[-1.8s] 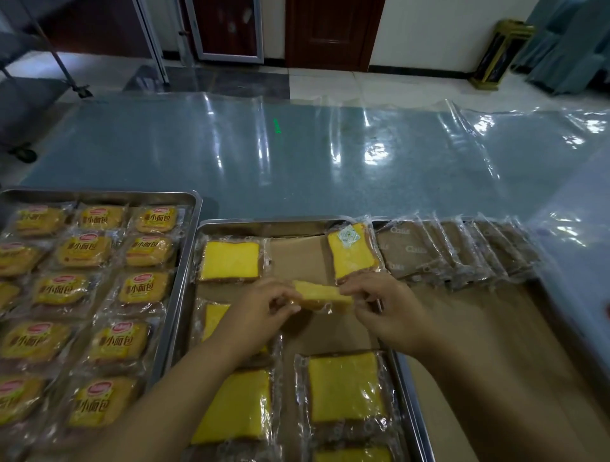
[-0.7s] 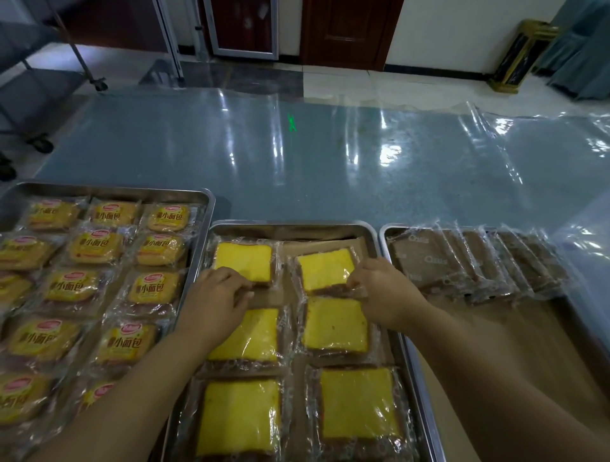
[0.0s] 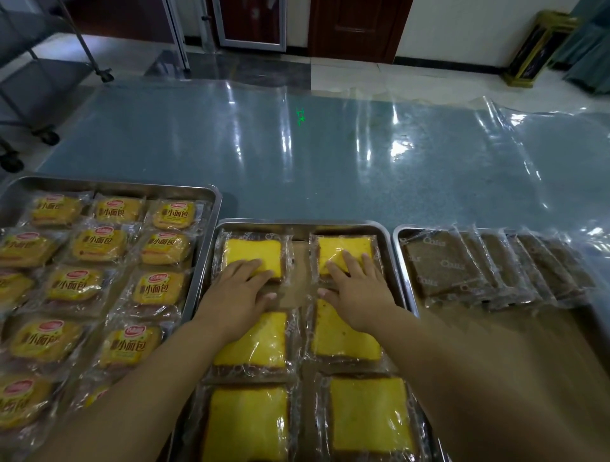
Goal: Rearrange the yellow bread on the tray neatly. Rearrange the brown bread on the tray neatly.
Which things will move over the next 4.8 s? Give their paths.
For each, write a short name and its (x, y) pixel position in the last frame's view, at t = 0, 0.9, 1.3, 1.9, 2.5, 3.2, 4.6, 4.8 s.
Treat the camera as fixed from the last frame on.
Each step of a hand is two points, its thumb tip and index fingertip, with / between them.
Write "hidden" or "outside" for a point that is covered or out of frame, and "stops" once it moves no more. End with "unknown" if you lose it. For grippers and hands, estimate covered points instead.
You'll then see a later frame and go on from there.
wrapped yellow bread slice: (345, 331) (348, 326) (353, 322) stops
wrapped yellow bread slice: (252, 339) (253, 336) (251, 325) stops
wrapped yellow bread slice: (247, 424) (247, 424) (247, 424) (245, 422) (248, 408) (236, 403) stops
left hand: (274, 290)/(272, 266) (271, 351)/(273, 323) (269, 340)/(269, 311) (265, 442)/(263, 407) (262, 459)/(258, 410) outside (446, 272)/(434, 244) (442, 249)/(426, 217)
right hand: (321, 287)/(328, 258) (335, 349)/(333, 323) (348, 348)/(343, 319) (352, 438)/(348, 400) (366, 448)/(359, 407) outside (495, 277)/(502, 274) (483, 270)/(487, 262)

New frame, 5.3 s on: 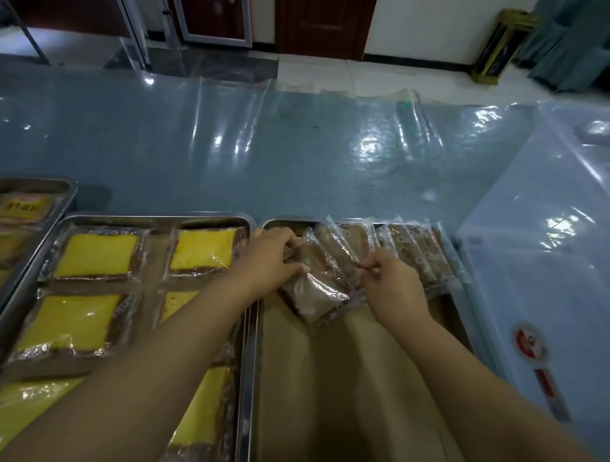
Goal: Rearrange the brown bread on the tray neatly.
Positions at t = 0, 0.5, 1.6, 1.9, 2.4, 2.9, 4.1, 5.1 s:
wrapped brown bread slice: (311, 286) (310, 365) (296, 451) (295, 453) outside stops
wrapped brown bread slice: (340, 255) (406, 325) (410, 441) (409, 438) outside stops
wrapped brown bread slice: hidden (342, 265) (342, 265) (342, 265) (342, 265) (339, 262) (344, 339) (315, 401)
wrapped brown bread slice: hidden (365, 261) (365, 261) (365, 261) (365, 261) (368, 260) (426, 328) (427, 404)
left hand: (311, 264)/(301, 249) (317, 393)/(287, 356) outside outside (326, 375)/(315, 351) (338, 253)/(327, 218) (300, 364)/(315, 363) outside/(337, 434)
right hand: (360, 267)/(360, 270) (470, 347)/(463, 347) outside outside (414, 351)/(412, 340) (375, 268)/(386, 270) (474, 337)/(466, 336) (444, 459)/(422, 421)

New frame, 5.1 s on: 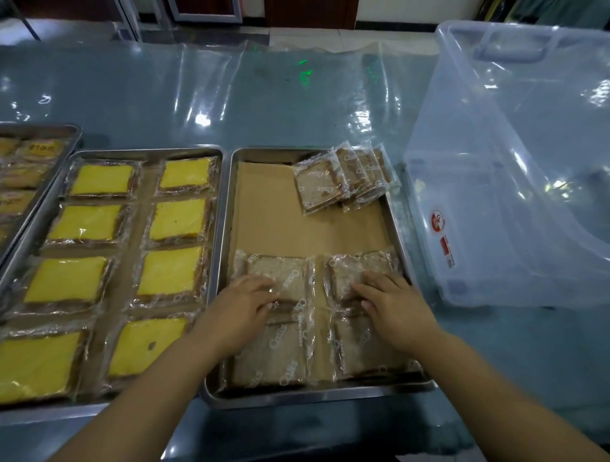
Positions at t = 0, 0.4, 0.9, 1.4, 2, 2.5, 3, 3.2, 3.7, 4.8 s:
wrapped brown bread slice: (318, 183) (318, 183) (319, 176) (312, 200) (279, 227) (274, 229) stops
wrapped brown bread slice: (350, 172) (350, 172) (350, 172) (335, 175) (320, 170) (271, 177) stops
wrapped brown bread slice: (369, 171) (369, 171) (369, 171) (369, 171) (369, 171) (369, 171) (351, 183) (350, 184) (346, 231) (341, 227)
wrapped brown bread slice: (383, 167) (383, 167) (383, 167) (383, 167) (383, 167) (383, 167) (383, 167) (383, 167) (383, 167) (338, 180)
left hand: (272, 298)/(283, 283) (277, 266)/(283, 262) (303, 183)/(304, 169) (311, 187)/(303, 169) (271, 231)/(274, 219) (261, 208)/(259, 192) (283, 201)/(273, 182) (289, 211)/(283, 185) (291, 215)/(287, 194) (286, 197)/(282, 180)
right hand: (362, 297)/(351, 279) (354, 255)/(354, 249) (355, 176)/(361, 175) (351, 187)/(358, 181) (333, 179)/(332, 169) (311, 205)/(287, 195) (356, 193)/(377, 174) (361, 197)/(374, 178) (363, 206)/(350, 197) (326, 198)/(327, 174)

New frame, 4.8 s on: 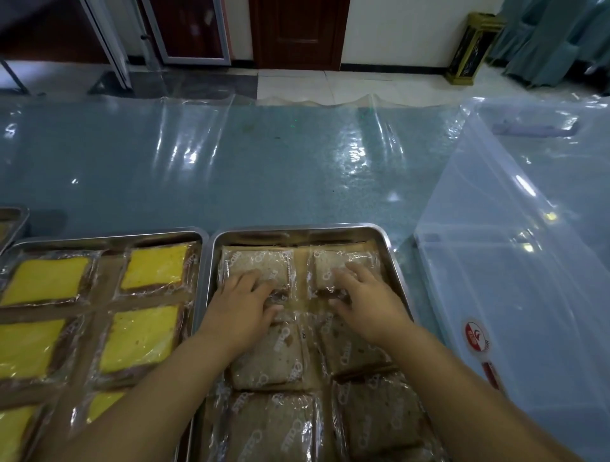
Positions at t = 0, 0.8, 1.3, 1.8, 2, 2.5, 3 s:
wrapped brown bread slice: (272, 429) (272, 429) (272, 429) (272, 429) (272, 429) (259, 432) (261, 453)
wrapped brown bread slice: (381, 412) (381, 412) (381, 412) (381, 412) (381, 412) (384, 414) (393, 435)
wrapped brown bread slice: (267, 354) (267, 354) (261, 347) (258, 333) stops
wrapped brown bread slice: (355, 341) (355, 341) (357, 335) (357, 324) stops
left hand: (281, 301)/(276, 274) (283, 298)/(279, 267) (289, 355)/(278, 316) (285, 347)/(275, 310) (289, 398)/(281, 355) (290, 451)/(280, 390) outside
right hand: (331, 298)/(331, 265) (332, 297)/(334, 265) (344, 343)/(341, 318) (359, 339)/(355, 310) (365, 377)/(361, 351) (368, 443)/(363, 402) outside

